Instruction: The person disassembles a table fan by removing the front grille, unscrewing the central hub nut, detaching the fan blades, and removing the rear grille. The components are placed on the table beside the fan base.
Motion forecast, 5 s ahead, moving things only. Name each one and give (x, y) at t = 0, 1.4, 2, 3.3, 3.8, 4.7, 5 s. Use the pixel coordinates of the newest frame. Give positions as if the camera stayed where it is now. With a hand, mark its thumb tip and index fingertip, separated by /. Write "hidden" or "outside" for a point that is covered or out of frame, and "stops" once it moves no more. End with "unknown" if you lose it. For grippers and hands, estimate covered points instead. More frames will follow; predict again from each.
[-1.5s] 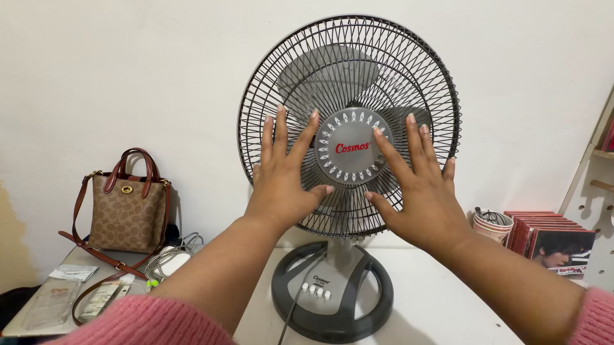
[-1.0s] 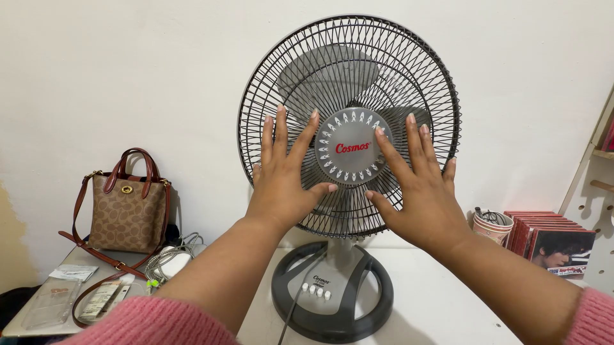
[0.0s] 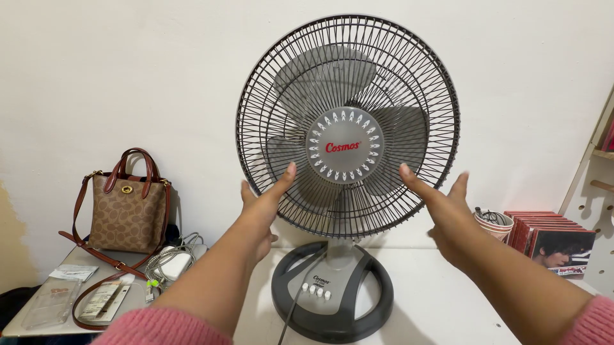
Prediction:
left hand: (295, 169)/(241, 183) (283, 183)/(272, 200) (304, 209)/(276, 213) (303, 204)/(276, 212) (301, 208)/(278, 212) (298, 208)/(274, 212) (298, 204)/(280, 211)
right hand: (405, 174)/(466, 181) (406, 193)/(408, 210) (397, 215)/(403, 216) (430, 175)/(438, 168) (452, 64)/(439, 78) (465, 109)/(452, 116) (465, 109)/(455, 118)

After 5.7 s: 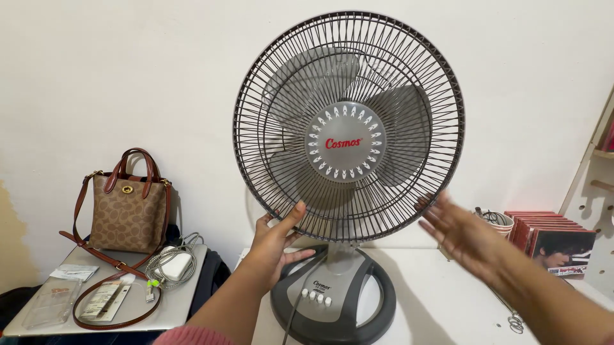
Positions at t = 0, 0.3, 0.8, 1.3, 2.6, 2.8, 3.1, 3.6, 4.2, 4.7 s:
front wire grille with Cosmos badge: (345, 138) (346, 136) (352, 138) (354, 135) (363, 141) (362, 142) (362, 140) stops
left hand: (301, 207)/(277, 213) (303, 207)/(275, 214) (310, 210)/(280, 217) (313, 208)/(280, 217) (321, 213)/(286, 217) (267, 151)/(238, 161) (274, 99)/(258, 111) (268, 106)/(250, 114) (334, 231)/(300, 238) (335, 214)/(311, 229)
right hand: (445, 195)/(430, 196) (430, 200)/(423, 200) (399, 230)/(392, 227) (381, 232)/(380, 238) (375, 234)/(381, 240) (426, 204)/(410, 210) (413, 196)/(409, 206) (413, 200)/(409, 214) (400, 11)/(393, 17) (393, 10)/(393, 13)

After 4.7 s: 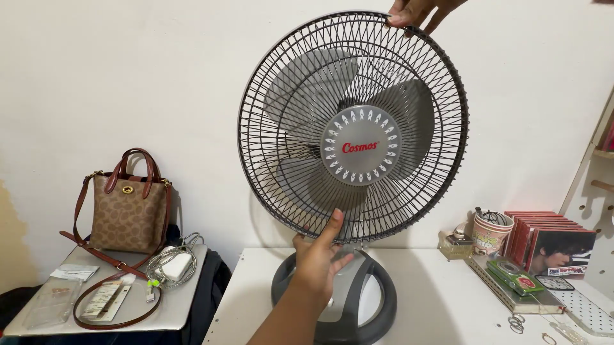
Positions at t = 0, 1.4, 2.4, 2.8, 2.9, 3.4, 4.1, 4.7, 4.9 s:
front wire grille with Cosmos badge: (360, 141) (372, 182) (498, 289) (486, 305) (478, 305) (464, 295) (436, 293) (430, 291) (430, 291)
grey table fan body with rear grille: (343, 255) (343, 255) (343, 255) (343, 255) (343, 255) (343, 255) (335, 260) (326, 263) (326, 263)
left hand: (337, 215)/(312, 229) (322, 240)/(265, 242) (310, 275)/(313, 290) (260, 226)/(263, 240) (257, 208)/(254, 217) (274, 191)/(244, 184) (250, 189)/(242, 186) (238, 198)/(227, 195) (241, 192)/(226, 187)
right hand: (395, 11)/(395, 14) (449, 120)/(476, 62) (541, 239)/(561, 218) (533, 324)/(554, 317) (523, 337)/(540, 330) outside (455, 333)/(466, 333) (452, 344)/(458, 333) (455, 344)/(463, 339)

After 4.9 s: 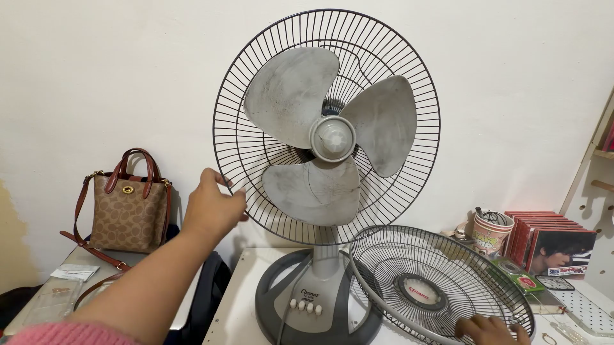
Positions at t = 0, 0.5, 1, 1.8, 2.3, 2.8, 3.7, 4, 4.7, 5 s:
grey three-blade propeller: (305, 129) (305, 129) (307, 129) (304, 130) (305, 146) (302, 151) (301, 146) stops
left hand: (242, 189)/(226, 184) (232, 167)/(234, 160) (238, 176)/(235, 169) (283, 168)/(285, 190) (317, 268)/(310, 295) (316, 186)/(326, 205) (294, 292)/(288, 303) (248, 157)/(207, 144) (268, 166)/(234, 154) (257, 153)/(218, 152)
right hand: (456, 342)/(465, 336) (347, 156)/(376, 164) (324, 159)/(343, 177) (313, 223)/(309, 229) (332, 165)/(323, 182) (324, 245)/(330, 257) (362, 196)/(373, 204) (334, 149)/(367, 146) (320, 134)/(352, 158) (324, 136)/(354, 154)

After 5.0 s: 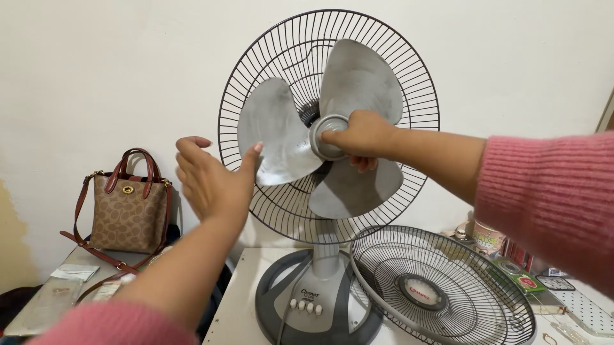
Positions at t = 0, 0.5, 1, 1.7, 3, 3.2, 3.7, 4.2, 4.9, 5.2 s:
left hand: (257, 155)/(219, 154) (253, 162)/(248, 179) (251, 158)/(251, 181) (256, 160)/(257, 182) stops
right hand: (325, 138)/(354, 155) (326, 143)/(355, 158) (326, 156)/(359, 135) (330, 138)/(355, 162) (346, 142)/(353, 148) (348, 136)/(343, 147) (331, 144)/(360, 136) (332, 149)/(359, 138) (329, 151)/(363, 137) (333, 152)/(360, 129)

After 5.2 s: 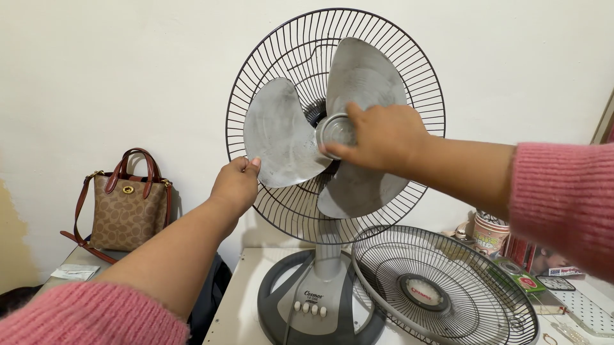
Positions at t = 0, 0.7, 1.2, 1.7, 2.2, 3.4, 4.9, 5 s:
right hand: (334, 150)/(361, 127) (327, 149)/(370, 148) (330, 157)/(353, 117) (341, 151)/(339, 121) (334, 147)/(349, 125) (337, 154)/(331, 127) (331, 132)/(366, 134) (332, 144)/(350, 122)

